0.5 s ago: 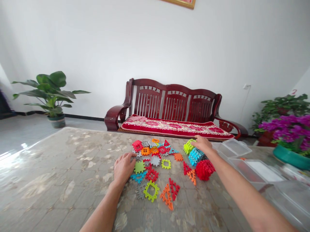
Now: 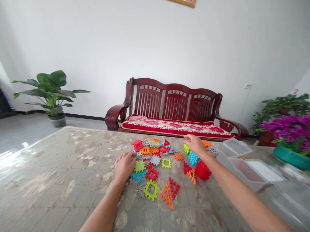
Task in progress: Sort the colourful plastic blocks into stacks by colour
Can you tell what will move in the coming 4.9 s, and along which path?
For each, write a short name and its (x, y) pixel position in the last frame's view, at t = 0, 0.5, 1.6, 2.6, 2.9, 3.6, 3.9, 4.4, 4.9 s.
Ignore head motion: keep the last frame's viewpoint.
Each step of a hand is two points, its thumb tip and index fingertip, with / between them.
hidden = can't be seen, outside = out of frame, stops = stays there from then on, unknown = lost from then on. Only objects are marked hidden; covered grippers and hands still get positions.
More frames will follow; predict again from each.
lime green square frame block: (166, 164) (166, 162) (173, 156) (173, 156) (173, 155) (199, 139) (195, 139) (192, 142) (192, 142)
right hand: (185, 142)/(184, 138) (165, 167)/(166, 159) (173, 159)/(173, 154) (175, 160)/(174, 155) (175, 159)/(175, 156) (197, 142)/(201, 144) (194, 142)/(198, 145) (184, 150)/(180, 147) (172, 168)/(168, 168)

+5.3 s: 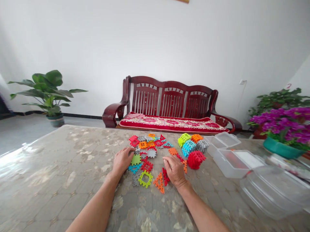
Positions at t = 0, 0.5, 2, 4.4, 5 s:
left hand: (132, 153)/(135, 151) (142, 151)/(145, 149) (171, 151)/(171, 151) unknown
right hand: (165, 160)/(161, 160) (167, 171)/(163, 172) (181, 155)/(176, 154) (178, 154)/(174, 154) (178, 154)/(174, 154)

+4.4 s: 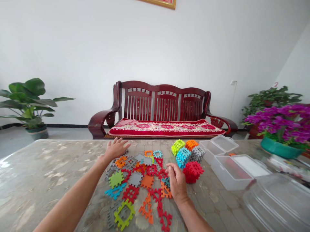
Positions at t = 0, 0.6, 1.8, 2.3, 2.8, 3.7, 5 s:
solid orange square block: (147, 182) (147, 182) (147, 182) (147, 182) (153, 188) hidden (147, 176)
lime green arch frame block: (124, 214) (124, 214) (124, 214) (130, 199) (120, 198) stops
blue triangle block: (115, 191) (115, 191) (113, 203) (113, 195) (113, 189) stops
orange triangle block: (147, 208) (147, 208) (147, 208) (147, 208) (147, 203) (149, 194) (144, 193)
red triangle block: (165, 219) (165, 219) (165, 219) (165, 219) (173, 222) (169, 193) (169, 193)
right hand: (170, 166)/(166, 166) (170, 166)/(166, 166) (170, 166)/(165, 168) (168, 165)/(165, 167) (171, 163)/(167, 165) (167, 166)/(165, 166) (159, 164)/(157, 164)

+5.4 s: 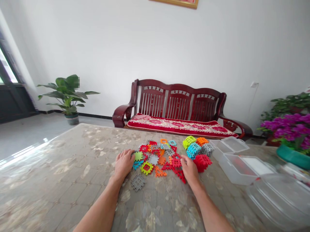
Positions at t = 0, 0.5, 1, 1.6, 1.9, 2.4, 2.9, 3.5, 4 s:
red square block: (176, 161) (176, 161) (203, 154) (203, 158) stops
right hand: (182, 158)/(180, 156) (176, 166)/(174, 157) (200, 154)/(205, 148) (202, 160)/(209, 151) (203, 159)/(207, 152) (202, 158)/(205, 153) (181, 163)/(177, 159) (162, 164)/(163, 156) (168, 160)/(165, 153)

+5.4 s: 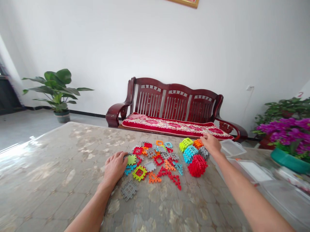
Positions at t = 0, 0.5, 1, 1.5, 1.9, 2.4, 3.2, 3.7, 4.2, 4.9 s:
orange window square block: hidden hidden hidden hidden hidden (153, 156) (152, 155) (173, 139) (201, 139) (199, 141)
right hand: (201, 137)/(202, 134) (162, 157)/(159, 154) (159, 158)/(158, 158) (154, 159)/(157, 157) (158, 157)/(157, 158) (163, 153)/(160, 152) (151, 159)/(153, 155) (172, 143)/(173, 136) (202, 140)/(204, 140) (199, 138)/(200, 137)

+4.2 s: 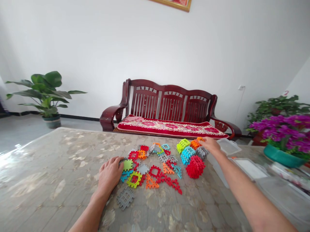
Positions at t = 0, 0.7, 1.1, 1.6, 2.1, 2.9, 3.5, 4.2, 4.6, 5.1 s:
grey square block: (163, 157) (163, 157) (163, 157) (161, 157) (161, 157) (158, 161) (158, 160) (159, 162) (159, 161) (162, 160)
right hand: (199, 141)/(201, 141) (196, 138)/(197, 138) (168, 154)/(166, 151) (162, 160)/(163, 155) (163, 160)/(163, 153) (164, 166)/(163, 155) (159, 165)/(160, 154) (158, 166)/(160, 155) (158, 166)/(159, 156) (162, 163)/(163, 153)

